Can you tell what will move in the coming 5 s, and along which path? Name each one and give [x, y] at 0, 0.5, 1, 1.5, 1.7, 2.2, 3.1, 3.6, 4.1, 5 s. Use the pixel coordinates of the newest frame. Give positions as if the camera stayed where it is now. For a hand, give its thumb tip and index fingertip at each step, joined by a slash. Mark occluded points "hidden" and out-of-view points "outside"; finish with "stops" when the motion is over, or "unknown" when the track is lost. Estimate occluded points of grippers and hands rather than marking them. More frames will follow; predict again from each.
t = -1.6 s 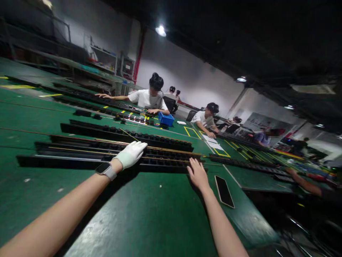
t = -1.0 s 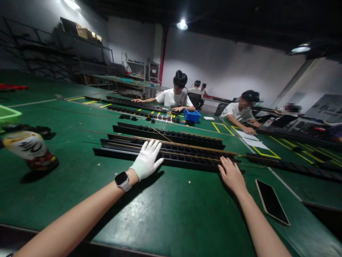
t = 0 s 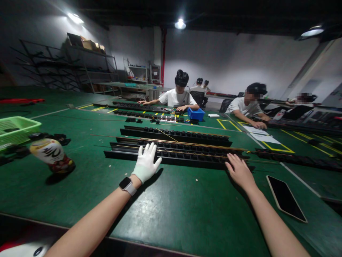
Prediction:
right hand: [227, 163]/[227, 154] [227, 163]/[227, 154] [195, 165]/[195, 149] [157, 162]/[159, 150] [163, 163]/[163, 150] [171, 162]/[170, 149] [185, 162]/[181, 151] [191, 162]/[188, 151] [200, 163]/[195, 151] [211, 163]/[205, 151]

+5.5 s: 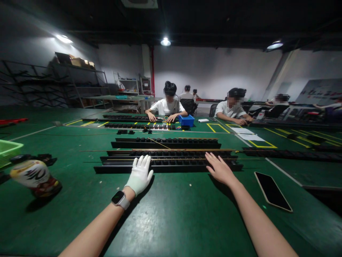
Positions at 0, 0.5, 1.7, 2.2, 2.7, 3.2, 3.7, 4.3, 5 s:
right hand: [208, 167]/[203, 155] [217, 164]/[213, 154] [233, 154]/[231, 152] [232, 154]/[223, 154] [226, 155]/[219, 156] [247, 156]/[235, 159] [242, 157]/[234, 161] [208, 162]/[206, 152] [195, 164]/[192, 155]

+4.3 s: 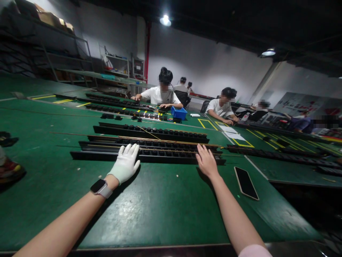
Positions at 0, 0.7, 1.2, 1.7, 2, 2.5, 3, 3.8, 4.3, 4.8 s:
short thin brass rod: [149, 133] [149, 133] [149, 133] [149, 133] [149, 133] [147, 132] [134, 131] [132, 139] stops
right hand: [196, 155]/[195, 146] [184, 157]/[183, 147] [182, 158]/[179, 149] [163, 159]/[160, 149] [155, 146]/[152, 142] [152, 139]/[154, 139] [151, 135]/[147, 133] [158, 148]/[152, 148] stops

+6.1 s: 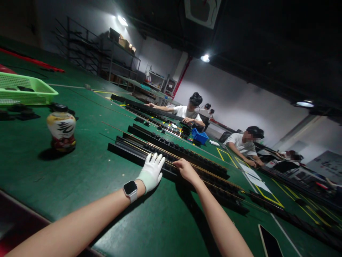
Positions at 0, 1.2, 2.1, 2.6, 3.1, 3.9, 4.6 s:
left hand: [162, 173]/[165, 159] [161, 173]/[165, 159] [162, 172]/[165, 158] [159, 167]/[160, 154] [153, 156]/[151, 150] [153, 156]/[154, 155] [154, 157]/[156, 154]
right hand: [179, 167]/[171, 164] [176, 174]/[177, 162] [191, 180]/[190, 169] stops

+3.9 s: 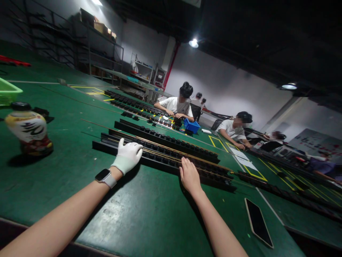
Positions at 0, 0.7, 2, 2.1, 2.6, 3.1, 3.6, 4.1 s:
left hand: [142, 149]/[143, 149] [143, 151]/[145, 147] [147, 157]/[151, 149] stops
right hand: [181, 168]/[181, 158] [182, 168]/[181, 159] [179, 159]/[174, 158] [178, 159]/[173, 159] [175, 156]/[173, 157] [176, 158]/[172, 156] stops

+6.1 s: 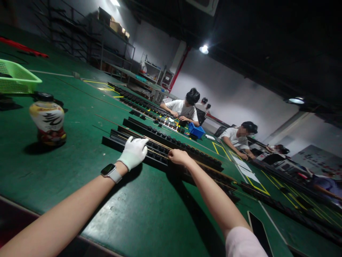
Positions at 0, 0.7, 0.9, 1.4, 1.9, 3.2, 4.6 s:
long thin brass rod: [162, 153] [162, 154] [161, 153] [160, 146] [163, 145] [170, 183] [170, 183]
left hand: [146, 146]/[149, 141] [150, 152]/[153, 147] [145, 145]/[149, 141] [146, 148]/[147, 147] [146, 150]/[149, 146] unknown
right hand: [170, 157]/[169, 158] [170, 158]/[168, 156] [170, 157]/[168, 156] [170, 157]/[169, 155] [171, 156]/[169, 155] [178, 151]/[174, 149] [177, 162]/[170, 157]

